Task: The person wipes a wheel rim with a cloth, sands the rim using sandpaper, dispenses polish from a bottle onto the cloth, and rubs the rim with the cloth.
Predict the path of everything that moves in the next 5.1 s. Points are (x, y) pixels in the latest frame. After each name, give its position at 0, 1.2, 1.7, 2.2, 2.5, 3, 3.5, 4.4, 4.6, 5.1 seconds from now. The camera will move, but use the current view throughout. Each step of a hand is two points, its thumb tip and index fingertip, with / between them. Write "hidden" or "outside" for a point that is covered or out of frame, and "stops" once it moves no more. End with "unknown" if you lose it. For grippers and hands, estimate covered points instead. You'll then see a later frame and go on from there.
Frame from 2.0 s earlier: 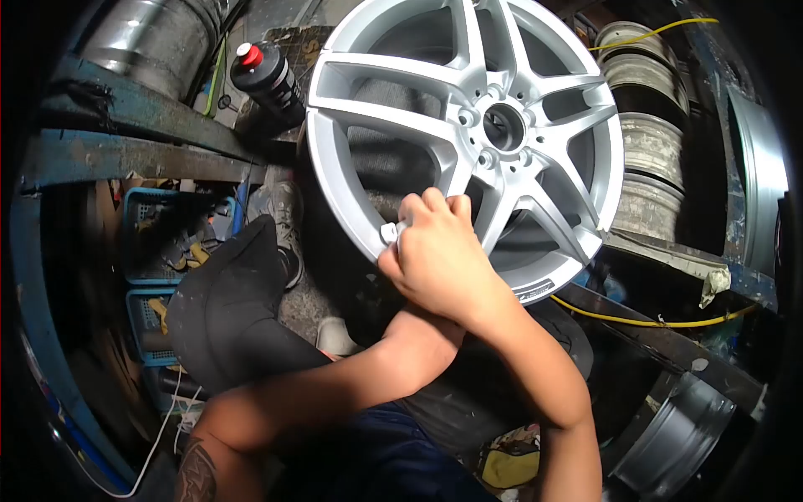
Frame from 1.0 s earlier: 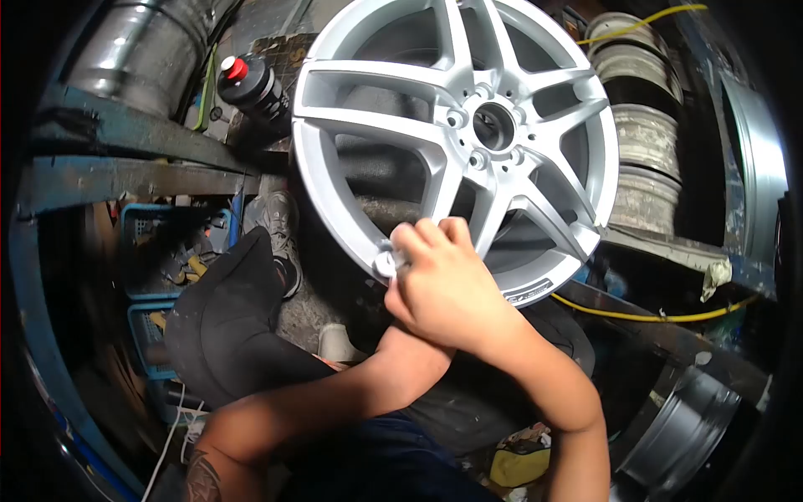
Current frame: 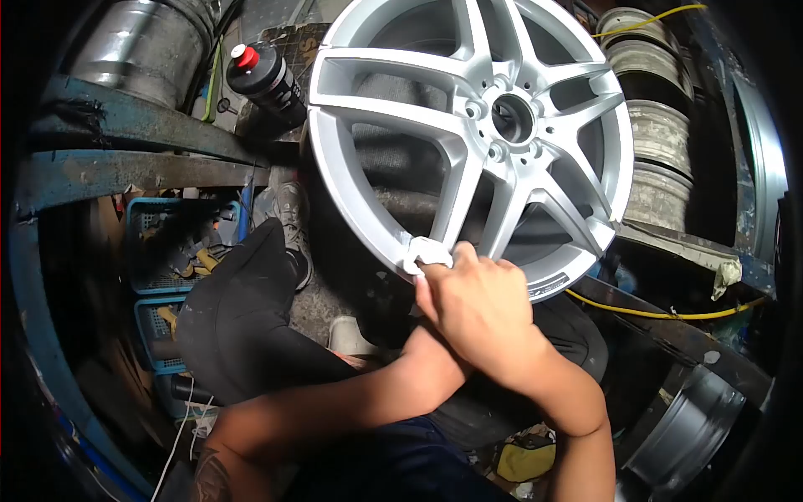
white cloth: (427, 256) (409, 265) (411, 262) (413, 273) (417, 264) (410, 256) (432, 262) (407, 273) (411, 268) (414, 257)
left hand: (474, 342)/(489, 311) (453, 364)/(453, 359) (463, 379)/(455, 379) (447, 372)/(446, 369) (453, 375)/(449, 375) (444, 370)/(447, 362) (447, 361)/(453, 343) (453, 351)/(469, 326) (448, 354)/(459, 328) (447, 356)/(450, 333)
right hand: (419, 282)/(446, 281) (394, 311)/(423, 274) (410, 298)/(426, 264) (413, 315)/(433, 280) (418, 300)/(429, 267) (406, 292)/(432, 269) (448, 290)/(437, 264) (405, 320)/(430, 277) (416, 310)/(441, 271) (408, 310)/(438, 268)

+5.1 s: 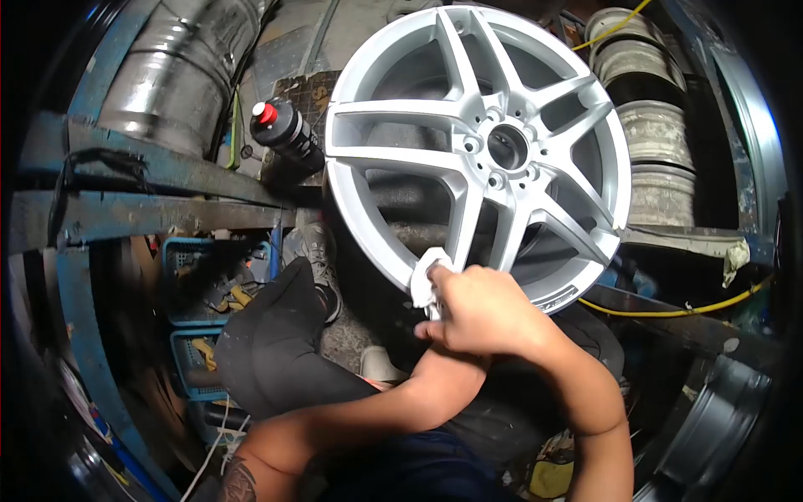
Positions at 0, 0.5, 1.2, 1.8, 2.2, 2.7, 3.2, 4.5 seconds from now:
left hand: (466, 372)/(468, 351) (467, 382)/(477, 350) (495, 370)/(502, 339) (491, 374)/(495, 342) (481, 379)/(490, 347) (496, 381)/(506, 361) (522, 408)/(521, 393) (515, 486)/(495, 477)
right hand: (424, 328)/(449, 290) (429, 329)/(451, 292) (416, 328)/(454, 315) (404, 315)/(438, 301) (419, 339)/(445, 310) (411, 325)/(438, 305) (423, 333)/(446, 308) (418, 315)/(443, 284)

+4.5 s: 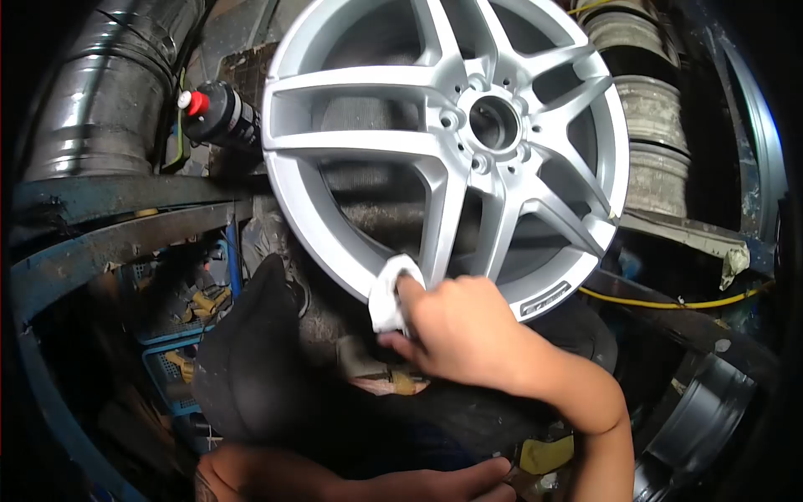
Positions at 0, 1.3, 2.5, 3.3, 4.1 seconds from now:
right hand: (394, 339)/(420, 299) (399, 331)/(414, 284) (402, 343)/(420, 296) (386, 340)/(422, 308) (406, 345)/(428, 317)

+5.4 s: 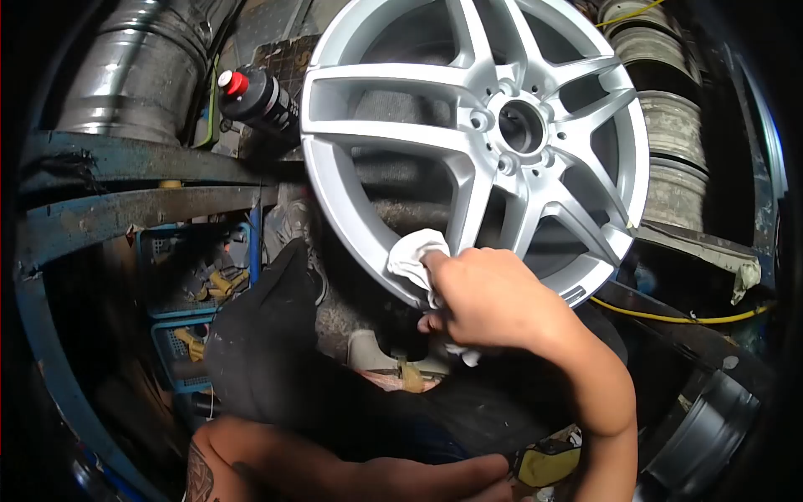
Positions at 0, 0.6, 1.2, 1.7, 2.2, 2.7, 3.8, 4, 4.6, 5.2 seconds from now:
white cloth: (417, 264) (454, 339) (403, 302) (404, 276) (559, 269) (543, 262) (416, 279) (413, 279) (413, 292) (410, 281)
left hand: outside outside outside outside (459, 380)/(442, 359) (453, 393)/(441, 388) (478, 354)/(483, 331) (489, 353)/(495, 325) (505, 348)/(516, 320) (517, 393)/(529, 379)
right hand: (433, 324)/(441, 267) (478, 370)/(474, 317) (424, 325)/(430, 302) (391, 314)/(429, 290) (583, 237)/(572, 247) (559, 272)/(558, 265) (404, 311)/(458, 276) (398, 331)/(447, 284) (407, 341)/(451, 290) (393, 332)/(446, 286)

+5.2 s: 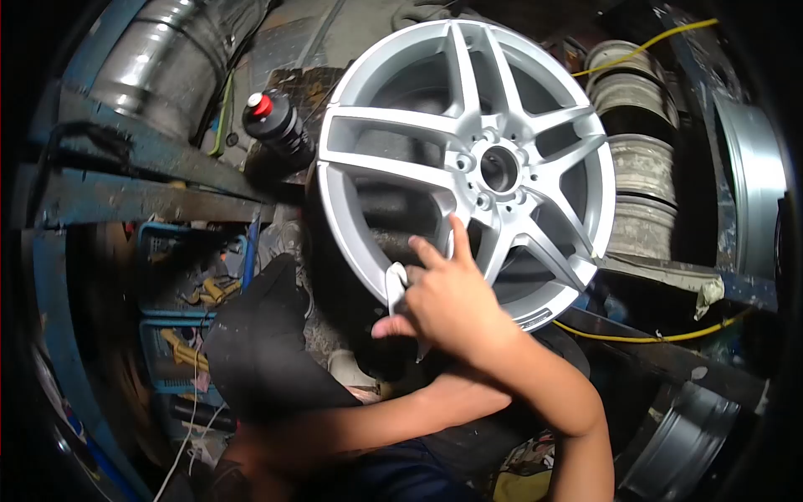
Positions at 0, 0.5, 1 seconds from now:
left hand: (489, 400)/(500, 389) (496, 390)/(504, 368) (500, 388)/(505, 375)

